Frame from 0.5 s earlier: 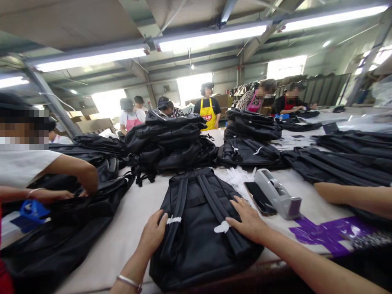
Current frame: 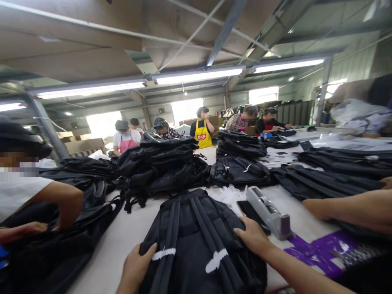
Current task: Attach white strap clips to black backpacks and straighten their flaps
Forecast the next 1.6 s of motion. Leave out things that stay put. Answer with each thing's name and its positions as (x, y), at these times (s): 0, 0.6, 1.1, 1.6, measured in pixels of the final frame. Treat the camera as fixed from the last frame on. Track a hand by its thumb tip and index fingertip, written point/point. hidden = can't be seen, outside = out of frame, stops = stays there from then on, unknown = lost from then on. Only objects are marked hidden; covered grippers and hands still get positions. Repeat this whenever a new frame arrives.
black backpack: (197, 249) (232, 197) (236, 161) (239, 170)
white strap clip: (164, 254) (206, 188) (221, 153) (225, 166)
left hand: (157, 243)/(152, 248) (195, 179)/(187, 180) (213, 146)/(210, 148) (219, 162)/(217, 166)
right hand: (236, 227)/(235, 222) (265, 173)/(264, 166) (258, 143)/(257, 141) (255, 154)/(253, 153)

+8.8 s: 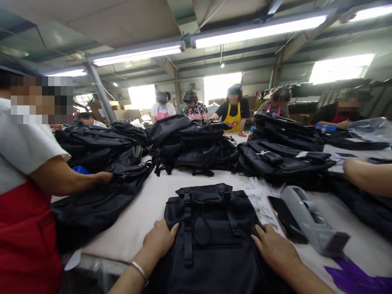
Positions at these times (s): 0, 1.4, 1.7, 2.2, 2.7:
left hand: (175, 223)/(166, 224) (210, 216)/(208, 217) (204, 223)/(206, 212) (190, 218)/(197, 216) (210, 218)/(207, 209)
right hand: (256, 235)/(254, 227) (207, 205)/(206, 207) (213, 204)/(209, 204) (200, 262)/(204, 249) (208, 256)/(205, 253)

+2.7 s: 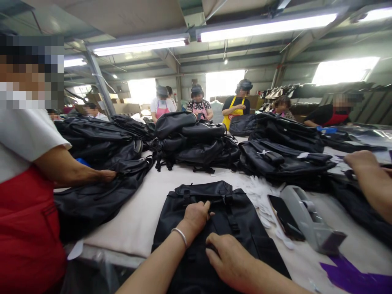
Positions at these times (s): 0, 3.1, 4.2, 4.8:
black backpack: (214, 243) (205, 251) (208, 239) (210, 237)
left hand: (212, 214)/(209, 206) (204, 209)/(209, 212) (211, 213)/(210, 210) (208, 208)/(213, 208)
right hand: (210, 250)/(207, 248) (227, 263)/(225, 271) (207, 214)/(209, 222) (211, 222)/(213, 232)

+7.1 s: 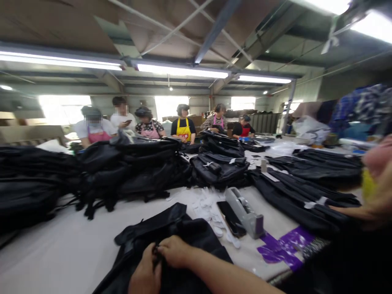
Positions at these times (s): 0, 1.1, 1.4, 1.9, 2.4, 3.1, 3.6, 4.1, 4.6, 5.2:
black backpack: (168, 261) outside outside (158, 291) (156, 290) (158, 293) (161, 291) (162, 291) (161, 290) (162, 286)
left hand: (154, 261)/(160, 247) (152, 257)/(152, 267) (153, 265)/(156, 274) (141, 248)/(148, 244) (140, 255)/(145, 256) (143, 257)/(147, 249) (146, 248)/(147, 244) (146, 254)/(151, 239) (145, 245)/(149, 242) (145, 242)/(147, 241)
right hand: (159, 251)/(156, 259) (153, 270)/(146, 255) (154, 265)/(155, 271) (157, 236)/(156, 243) (152, 242)/(151, 245) unknown

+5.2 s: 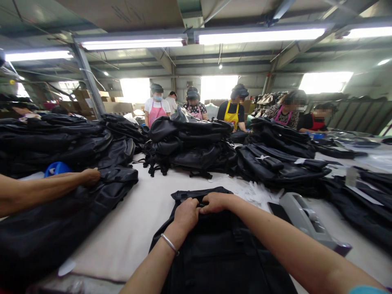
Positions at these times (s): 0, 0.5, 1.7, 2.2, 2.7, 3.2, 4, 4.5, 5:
black backpack: (211, 249) (212, 248) (217, 242) (218, 241) (217, 239) (222, 241) (216, 238) stops
left hand: (198, 208)/(198, 208) (198, 208)/(198, 205) (212, 217)/(207, 209) (210, 214)/(209, 206) (213, 202)/(210, 205) (218, 205)/(215, 210) (214, 200)/(206, 200) (213, 202)/(205, 200) unknown
right hand: (200, 214)/(202, 207) (198, 216)/(209, 215) (236, 203)/(229, 203) (230, 203)/(227, 205) (231, 200)/(227, 202) (231, 199)/(227, 201) (232, 197)/(228, 198) (230, 206)/(235, 210) (234, 214)/(234, 212)

